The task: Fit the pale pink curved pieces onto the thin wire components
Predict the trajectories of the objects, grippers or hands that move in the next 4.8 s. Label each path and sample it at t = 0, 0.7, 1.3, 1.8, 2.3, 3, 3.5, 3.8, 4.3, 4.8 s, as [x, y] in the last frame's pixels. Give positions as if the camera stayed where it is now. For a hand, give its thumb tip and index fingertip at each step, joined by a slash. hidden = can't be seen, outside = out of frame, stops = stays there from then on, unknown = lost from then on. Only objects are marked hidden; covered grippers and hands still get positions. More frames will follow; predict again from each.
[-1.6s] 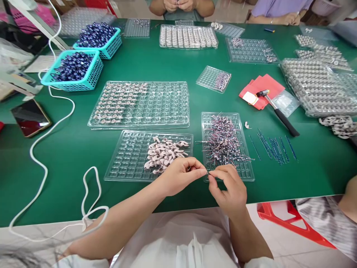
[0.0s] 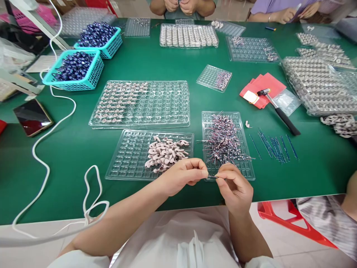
pale pink curved piece: hidden [195, 167] hidden hidden [207, 166] [207, 165] [206, 165] stops
thin wire component: [213, 176] [217, 173] [217, 173] [218, 171] [217, 170] [216, 170] [216, 170] [215, 171] stops
left hand: [210, 173]/[202, 177] [198, 168]/[208, 157] [209, 159]/[210, 169] [209, 159]/[210, 167] [212, 167]/[210, 166] [211, 168]/[210, 166] [210, 168]/[208, 164] stops
right hand: [219, 178]/[218, 179] [223, 175]/[222, 177] [223, 175]/[222, 177] [222, 176]/[222, 175] [224, 174]/[223, 174] [221, 174]/[220, 175] [220, 175]/[221, 174] [219, 177]/[220, 175] stops

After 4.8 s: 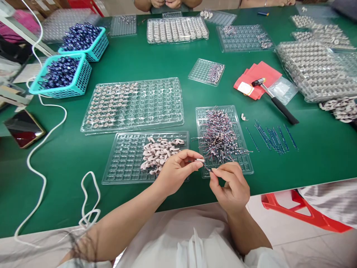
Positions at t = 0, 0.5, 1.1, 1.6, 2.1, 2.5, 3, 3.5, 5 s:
pale pink curved piece: [200, 160] [201, 162] [201, 162] [202, 162] [205, 166] [205, 169] [204, 165] [205, 167] [207, 170]
left hand: [203, 163]/[202, 160] [204, 164]/[203, 160] [204, 165]/[205, 160] [202, 165]/[204, 161] [202, 167]/[207, 163] [203, 168]/[205, 168] [205, 165]/[204, 164] [204, 168]/[205, 165] [205, 171]/[207, 170]

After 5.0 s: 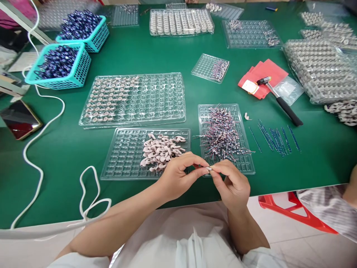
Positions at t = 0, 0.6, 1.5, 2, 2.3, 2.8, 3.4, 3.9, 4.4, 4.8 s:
pale pink curved piece: [209, 169] [209, 169] [208, 166] [168, 148] hidden hidden hidden hidden hidden hidden
pale pink curved piece: hidden hidden hidden hidden hidden hidden hidden [207, 170] [202, 166] [198, 165]
thin wire component: hidden hidden hidden hidden hidden hidden hidden hidden [218, 165] [202, 173]
left hand: [207, 170]/[209, 170] [208, 171]/[210, 169] [209, 174]/[208, 163] [173, 151]/[174, 150] [144, 140]/[143, 132] [124, 98]/[120, 98] [138, 103]/[135, 107] [207, 168]/[209, 165] [203, 166]/[205, 165] [198, 161]/[198, 168]
right hand: [213, 173]/[211, 170] [213, 174]/[213, 169] [215, 170]/[212, 169] [210, 176]/[208, 169] [211, 177]/[208, 170] [211, 174]/[208, 170] [235, 167]/[233, 164] [221, 158]/[221, 161] [224, 168]/[221, 169] [209, 176]/[207, 174]

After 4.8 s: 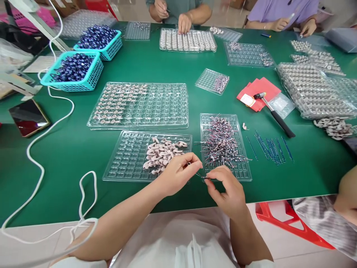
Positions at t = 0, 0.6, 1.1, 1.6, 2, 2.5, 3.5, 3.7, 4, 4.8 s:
pale pink curved piece: [199, 169] [194, 168] [190, 167] hidden hidden hidden hidden hidden hidden [205, 170]
thin wire component: [203, 177] [208, 173] [208, 172] [209, 176] [212, 177] [213, 177] [218, 174] [218, 173] stops
left hand: [200, 165]/[200, 171] [207, 172]/[201, 178] [207, 171]/[205, 177] [210, 175]/[203, 180] [211, 177]/[203, 180] [212, 175]/[204, 179] [204, 169]/[210, 169] [203, 168]/[212, 164] [207, 168]/[209, 159] [215, 176]/[207, 172]
right hand: [209, 181]/[208, 178] [210, 177]/[209, 174] [212, 176]/[209, 173] [213, 179]/[211, 178] [218, 180]/[216, 179] [219, 179]/[218, 179] [224, 176]/[225, 177] [224, 176]/[224, 176] stops

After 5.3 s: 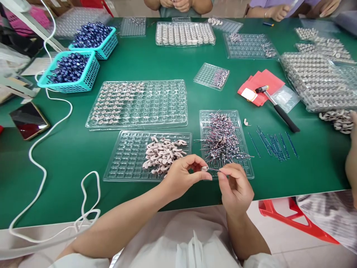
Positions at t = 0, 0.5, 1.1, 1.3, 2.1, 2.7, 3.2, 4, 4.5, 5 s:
left hand: [216, 176]/[205, 171] [213, 174]/[205, 170] [206, 168]/[205, 169] [206, 167]/[206, 169] [205, 169]/[210, 166] [207, 171]/[213, 169] [206, 171]/[213, 170] [207, 171]/[213, 169] [174, 155]/[177, 150] [127, 97]/[122, 94]
right hand: [220, 175]/[220, 173] [219, 174]/[218, 172] [213, 175]/[211, 170] [213, 174]/[209, 170] [212, 172]/[212, 167] [216, 175]/[215, 171] [216, 176]/[214, 172] [215, 175]/[211, 171] stops

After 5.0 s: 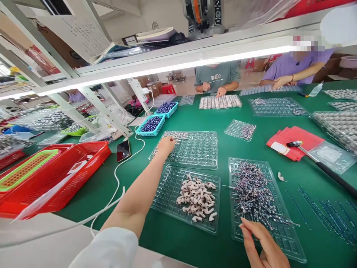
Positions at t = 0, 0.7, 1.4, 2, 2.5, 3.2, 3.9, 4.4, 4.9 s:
pale pink curved piece: hidden hidden [234, 210] [231, 206] [232, 209] [225, 212] hidden hidden [227, 221]
thin wire component: hidden hidden hidden hidden [253, 222] [244, 234] [242, 233] [242, 228] [243, 225]
left hand: [177, 142]/[174, 140] [180, 140]/[178, 142] [234, 211]/[236, 212] [231, 208]/[236, 207] [233, 211]/[236, 213] [233, 225]/[239, 221] [236, 228]/[241, 234] [235, 223]/[239, 228] [239, 228]/[241, 230]
right hand: [244, 231]/[241, 221] [247, 231]/[240, 222] [268, 235]/[263, 229] [246, 213]/[244, 211] [261, 229]/[256, 225] [251, 236]/[248, 239] [246, 237]/[245, 237] [246, 232]/[246, 236] [249, 233]/[246, 229]

